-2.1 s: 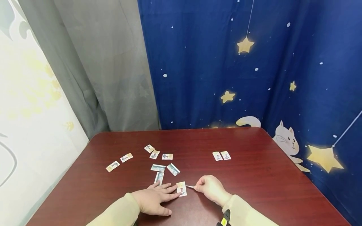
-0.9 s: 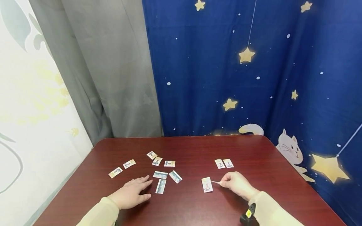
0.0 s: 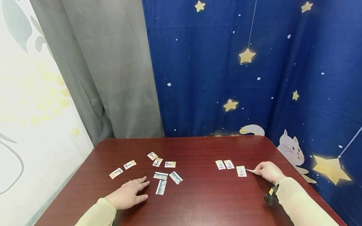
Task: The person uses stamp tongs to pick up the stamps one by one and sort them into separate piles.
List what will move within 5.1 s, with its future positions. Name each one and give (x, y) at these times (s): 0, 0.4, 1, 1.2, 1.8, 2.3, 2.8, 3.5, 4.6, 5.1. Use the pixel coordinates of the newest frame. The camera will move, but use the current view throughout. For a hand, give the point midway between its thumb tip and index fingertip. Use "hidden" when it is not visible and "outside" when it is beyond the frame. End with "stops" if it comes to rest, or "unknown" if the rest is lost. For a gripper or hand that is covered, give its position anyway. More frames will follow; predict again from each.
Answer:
metal stamp tongs: (251, 171) (248, 164) (246, 164) (246, 164) (249, 167) (247, 165) (238, 165) (217, 172) (205, 189) (204, 189)
yellow and white stamp: (242, 171) (240, 164) stops
yellow and white stamp: (116, 173) (116, 173) (116, 173) (116, 173) (116, 173) (116, 173) (116, 172) (120, 177) (163, 206) (169, 205)
left hand: (145, 191) (145, 191) (145, 191) (144, 191) (143, 190) (141, 189) (125, 180) (124, 186) (159, 224) (167, 219)
right hand: (253, 174) (251, 168) (248, 167) (249, 167) (252, 169) (250, 168) (238, 168) (220, 176) (208, 192) (207, 192)

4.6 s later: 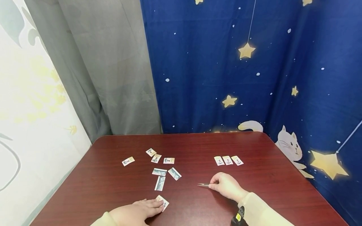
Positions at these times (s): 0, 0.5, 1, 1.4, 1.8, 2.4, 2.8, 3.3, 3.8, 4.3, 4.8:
metal stamp tongs: (204, 185) (203, 186) (202, 186) (201, 187) (198, 189) stops
yellow and white stamp: (162, 203) (168, 201) (171, 199) (175, 199) (180, 195) (184, 194) (186, 192) stops
left hand: (158, 220) (166, 216) (169, 215) (173, 217) (178, 213) (179, 210) (181, 208) (181, 208) unknown
right hand: (207, 188) (206, 189) (205, 189) (204, 190) (201, 192) (198, 193) stops

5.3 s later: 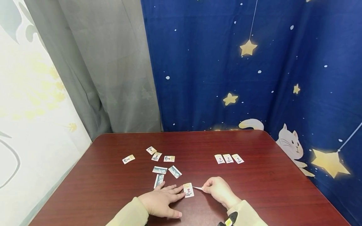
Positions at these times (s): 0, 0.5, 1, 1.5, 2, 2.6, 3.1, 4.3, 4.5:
metal stamp tongs: (198, 188) (207, 186) (215, 185) (220, 184) (226, 184) (236, 180) (246, 175) (261, 166) (260, 163)
yellow and white stamp: (188, 190) (198, 188) (207, 187) (212, 186) (216, 185) (226, 182) (237, 177) (252, 166) (251, 163)
yellow and white stamp: (128, 159) (128, 159) (128, 159) (128, 159) (129, 159) (125, 163) (122, 168) (147, 209) (161, 213)
left hand: (181, 206) (174, 201) (157, 186) (140, 170) (129, 164) (127, 169) (126, 173) (147, 220) (158, 221)
right hand: (200, 191) (210, 189) (219, 188) (224, 187) (229, 187) (239, 184) (250, 179) (265, 169) (263, 166)

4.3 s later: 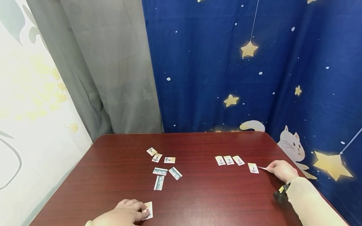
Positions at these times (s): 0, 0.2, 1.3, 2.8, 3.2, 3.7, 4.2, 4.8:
metal stamp tongs: (262, 168) (261, 165) (256, 158) (215, 176) (208, 182) (201, 187) (199, 188) (197, 190)
yellow and white stamp: (253, 168) (252, 165) (249, 160) stops
yellow and white stamp: (147, 210) (161, 214) (180, 210) (185, 199) (186, 195) stops
left hand: (146, 222) (158, 223) (175, 223) (180, 215) (183, 212) stops
right hand: (266, 171) (264, 168) (259, 161) (218, 179) (211, 185) (203, 190) (201, 192) (199, 193)

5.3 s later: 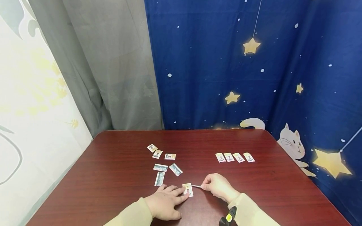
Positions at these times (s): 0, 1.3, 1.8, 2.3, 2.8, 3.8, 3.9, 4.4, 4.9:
metal stamp tongs: (197, 186) (200, 188) (206, 186) (212, 183) (219, 177) (227, 170) (228, 169) (232, 167) (233, 167)
yellow and white stamp: (188, 190) (190, 192) (196, 191) (204, 187) (211, 181) (219, 172) (220, 172) (224, 170) (225, 170)
yellow and white stamp: (157, 154) (157, 154) (157, 154) (157, 154) (157, 154) (158, 162) (158, 163) (156, 167) (145, 171)
blue landscape stamp: (159, 178) (159, 178) (159, 178) (159, 178) (160, 178) (150, 188) stops
left hand: (183, 207) (182, 206) (178, 205) (166, 191) (160, 178) (154, 176) (154, 176) (151, 179) (143, 183)
right hand: (199, 189) (202, 190) (208, 189) (215, 185) (222, 179) (230, 171) (231, 170) (235, 169) (235, 168)

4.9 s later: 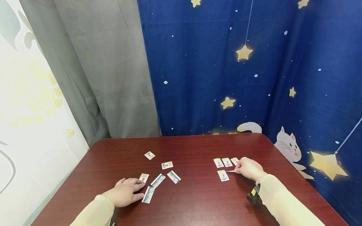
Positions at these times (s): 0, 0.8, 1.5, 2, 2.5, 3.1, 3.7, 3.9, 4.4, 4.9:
metal stamp tongs: (231, 171) (234, 173) (234, 175) (218, 185) (209, 188) (202, 189) (192, 193) stops
yellow and white stamp: (143, 179) (133, 201) (153, 209) (169, 215) (175, 207) (180, 197) (181, 195) stops
left hand: (141, 192) (132, 217) unknown
right hand: (234, 173) (238, 174) (236, 178) (222, 187) (213, 190) (204, 192) (194, 196) stops

